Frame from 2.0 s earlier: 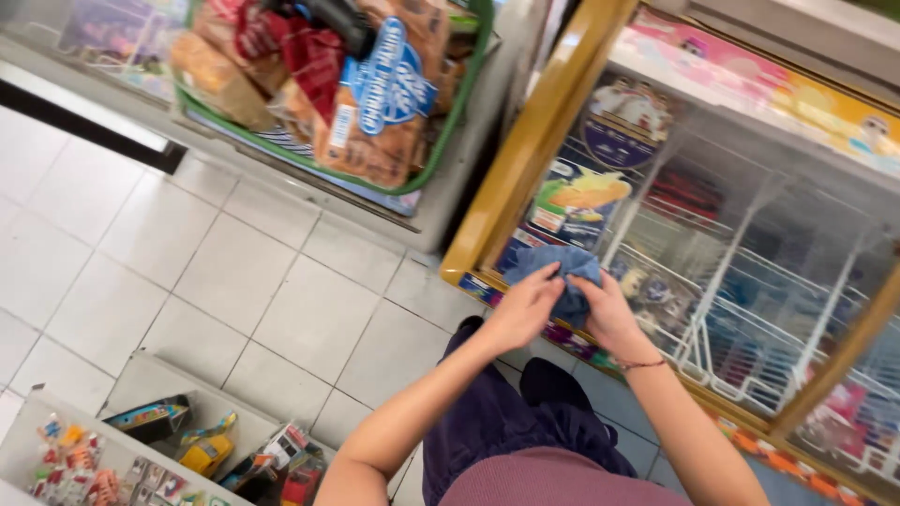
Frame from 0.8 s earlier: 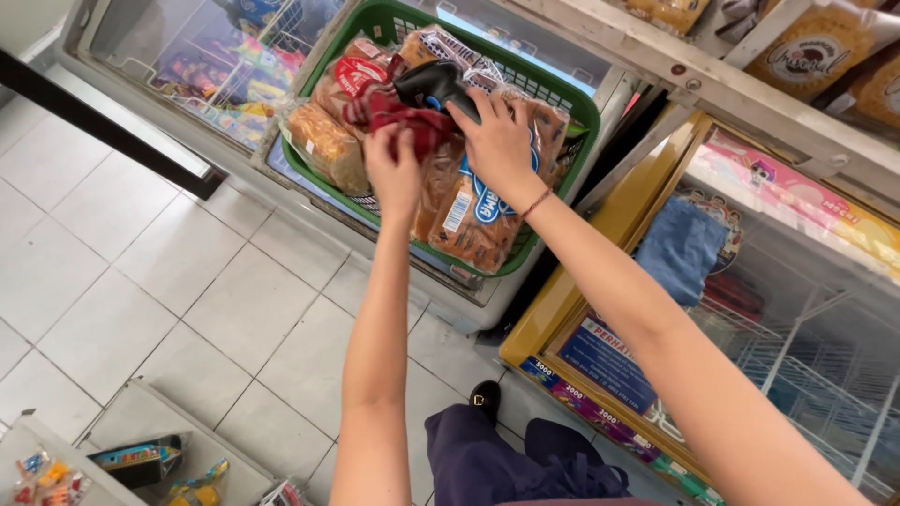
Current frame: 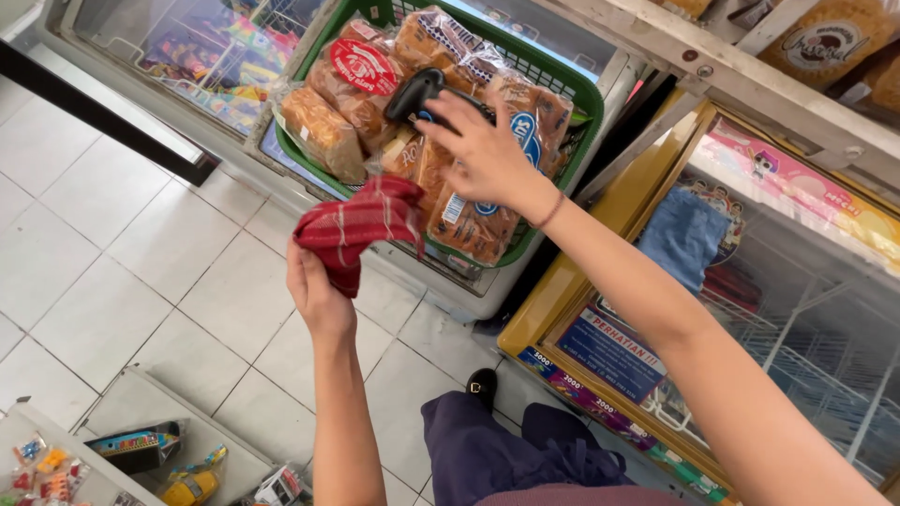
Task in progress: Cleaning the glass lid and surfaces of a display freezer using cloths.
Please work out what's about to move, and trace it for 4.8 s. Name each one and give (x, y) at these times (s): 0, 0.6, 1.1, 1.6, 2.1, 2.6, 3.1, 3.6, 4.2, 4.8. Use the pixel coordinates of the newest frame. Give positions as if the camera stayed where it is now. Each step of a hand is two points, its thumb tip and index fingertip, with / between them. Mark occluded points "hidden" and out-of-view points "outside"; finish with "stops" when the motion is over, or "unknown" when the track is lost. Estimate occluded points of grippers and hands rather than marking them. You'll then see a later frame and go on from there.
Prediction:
red checked cloth: (359, 228) (538, 268) (798, 426) outside outside outside outside outside outside outside
black barcode scanner: (422, 98) (432, 76) (432, 76) hidden hidden hidden hidden hidden hidden hidden
left hand: (301, 246)/(321, 220) (471, 240)/(483, 217) (747, 345)/(752, 338) (894, 479)/(898, 455) (857, 459)/(872, 446) (881, 491)/(899, 461) outside outside outside outside
right hand: (450, 168)/(423, 125) (571, 327)/(582, 297) (869, 461)/(826, 434) outside outside outside outside outside outside outside

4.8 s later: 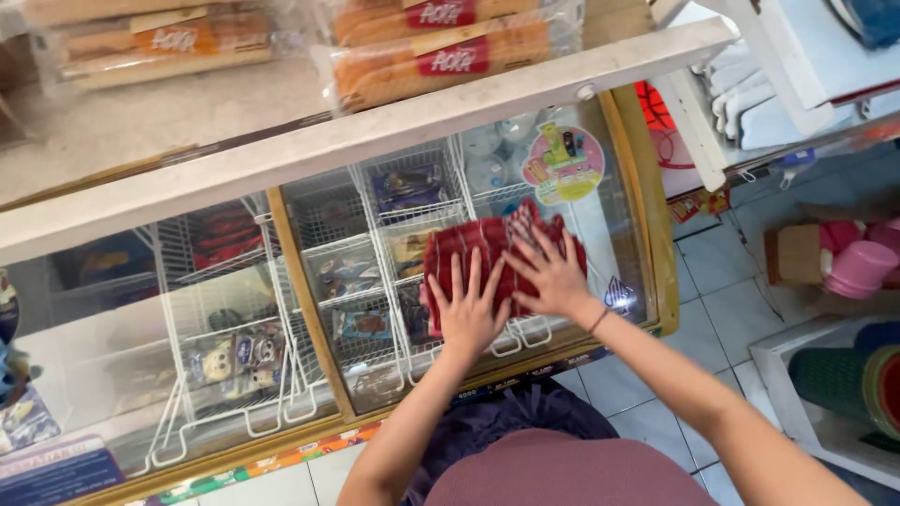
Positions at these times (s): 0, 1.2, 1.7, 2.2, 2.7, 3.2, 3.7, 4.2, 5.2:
blue cloth: (8, 374) (8, 374) (8, 374) (8, 374) (8, 374) (8, 374) (8, 374) (8, 374) (227, 275)
red checked cloth: (503, 263) (585, 264) (459, 317) (396, 196) (398, 379) (279, 251) (274, 333) (224, 323) (104, 289)
left hand: (509, 302)/(500, 260) (573, 295)/(585, 259) (455, 348)/(457, 314) (393, 213)/(392, 186) (392, 404)/(402, 374) (301, 257)/(296, 228) (293, 348)/(295, 315) (249, 339)/(250, 306) (191, 300)/(181, 256)
right hand: (512, 296)/(505, 253) (580, 297)/(591, 257) (472, 346)/(461, 306) (412, 215)/(398, 179) (428, 399)/(412, 368) (314, 264)/(301, 228) (316, 349)/(306, 309) (275, 347)/(262, 302) (278, 253)/(279, 224)

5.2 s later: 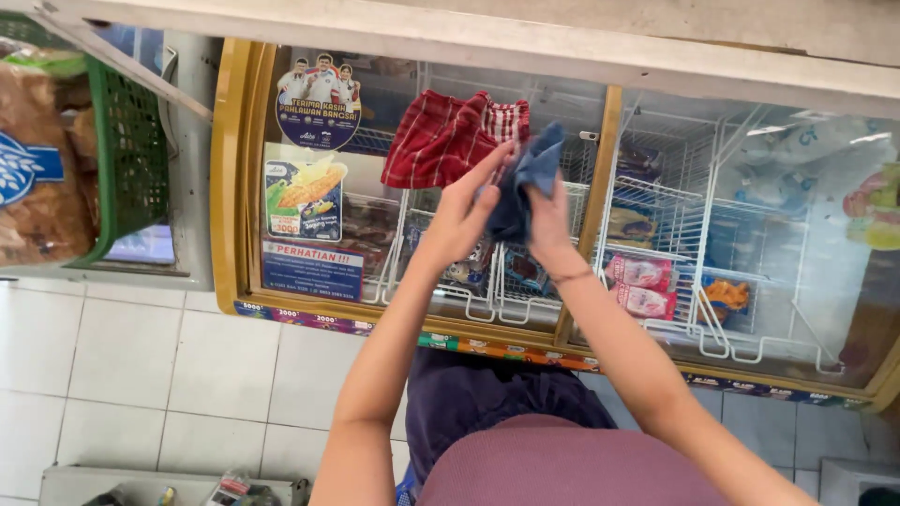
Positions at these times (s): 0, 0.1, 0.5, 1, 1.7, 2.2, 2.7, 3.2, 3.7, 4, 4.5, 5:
blue cloth: (527, 180) (589, 203) (743, 234) (722, 248) stops
red checked cloth: (450, 141) (450, 141) (475, 151) (431, 222) (347, 120) (325, 152) (348, 278) (478, 291) (525, 270) (526, 204) (524, 161) (500, 258)
left hand: (490, 188)/(500, 144) (511, 181)/(512, 137) (502, 167)/(493, 123) (450, 250)/(433, 206) (355, 117)/(349, 82) (348, 187)/(343, 144) (361, 301)/(362, 263) (480, 318)/(493, 281) (524, 303)/(546, 266) (527, 236)/(544, 195) (522, 171)/(533, 134) (497, 276)/(504, 249)
right hand: (526, 178)/(533, 152) (588, 194)/(598, 168) (658, 222)/(713, 179) (460, 260)/(447, 222) (368, 140)/(366, 94) (357, 206)/(350, 161) (379, 313)/(366, 281) (506, 327)/(498, 295) (539, 316)/(545, 282) (536, 251)/(545, 213) (534, 186)/(543, 146) (504, 303)/(511, 262)

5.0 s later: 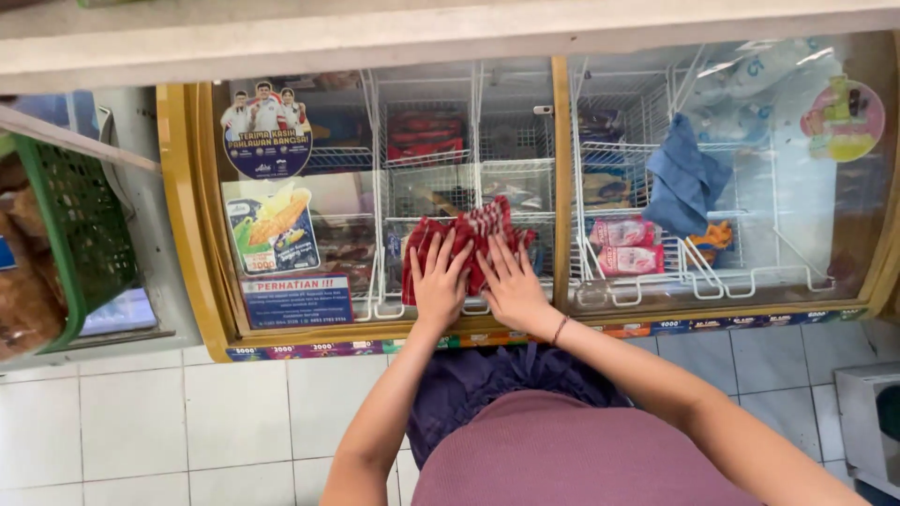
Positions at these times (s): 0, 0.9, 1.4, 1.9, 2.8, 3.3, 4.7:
blue cloth: (685, 177) (685, 170) (560, 179) (353, 348) (307, 328) (381, 228) (281, 249)
red checked cloth: (465, 250) (459, 338) (351, 408) (233, 439) (200, 337) (349, 180) (268, 244)
green basket of packaged bread: (56, 239) (56, 239) (56, 239) (56, 239) (56, 239) (56, 239) (78, 214)
left hand: (469, 268)/(471, 239) (441, 321)/(429, 292) (338, 392)/(331, 361) (260, 413)/(250, 382) (224, 317)/(227, 290) (28, 292)/(15, 272) outside
right hand: (482, 293)/(481, 251) (670, 174)/(698, 139) (583, 174)/(572, 172) (373, 282)/(365, 285) (314, 286)/(309, 269) (395, 180)/(408, 173) (296, 191)/(296, 187)

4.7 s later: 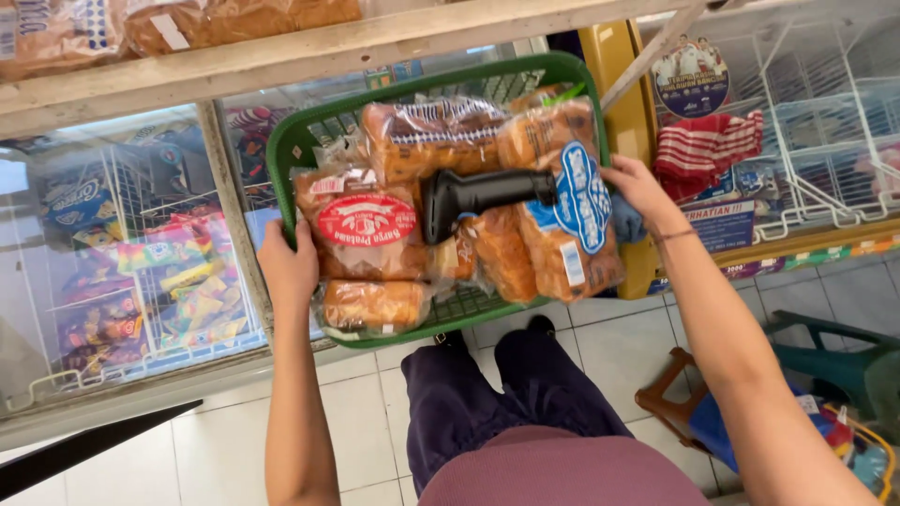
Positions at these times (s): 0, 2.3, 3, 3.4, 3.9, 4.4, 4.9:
blue cloth: (627, 219) (851, 381) (866, 371) (858, 346) (841, 350) (864, 369) (832, 381)
green basket of packaged bread: (443, 204) (842, 207) (872, 187) (887, 175) (892, 193) outside outside
black barcode scanner: (481, 195) outside outside outside outside outside outside
right hand: (600, 172)/(593, 169) outside/(892, 330) outside/(893, 325) outside/(897, 301) outside/(878, 311) outside/(894, 342) (888, 387)/(852, 365)

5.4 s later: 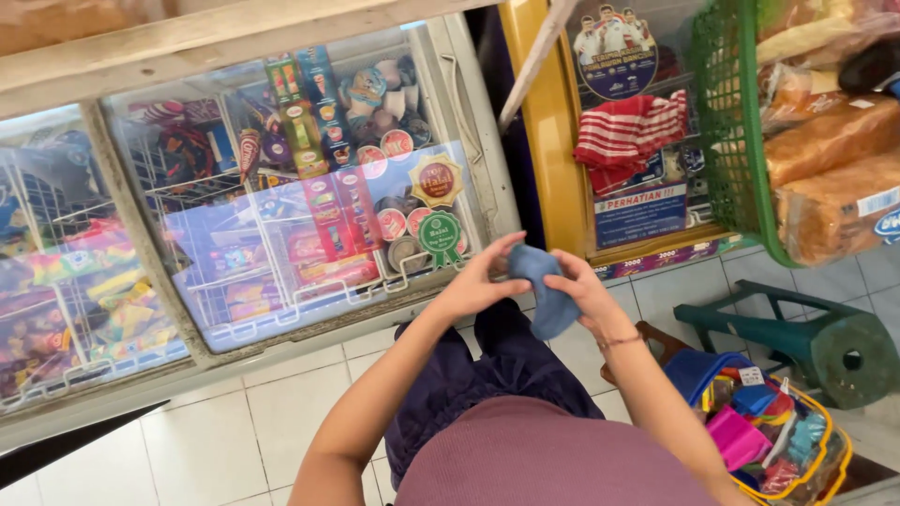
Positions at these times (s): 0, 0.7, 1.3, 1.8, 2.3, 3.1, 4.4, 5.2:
blue cloth: (544, 288) (485, 279) (471, 251) (432, 248) (454, 226) (451, 240) (394, 128) (480, 237)
left hand: (527, 291)/(524, 240) (448, 276)/(445, 248) (436, 235)/(430, 218) (403, 227)/(391, 218) (456, 261)/(439, 251) (407, 240)/(402, 229) (396, 129)/(376, 107) (470, 268)/(473, 232)
right hand: (550, 276)/(544, 256) (495, 265)/(494, 243) (484, 217)/(473, 199) (456, 252)/(462, 227) (463, 248)/(443, 205) (449, 221)/(429, 203) (406, 135)/(400, 107) (506, 261)/(490, 235)

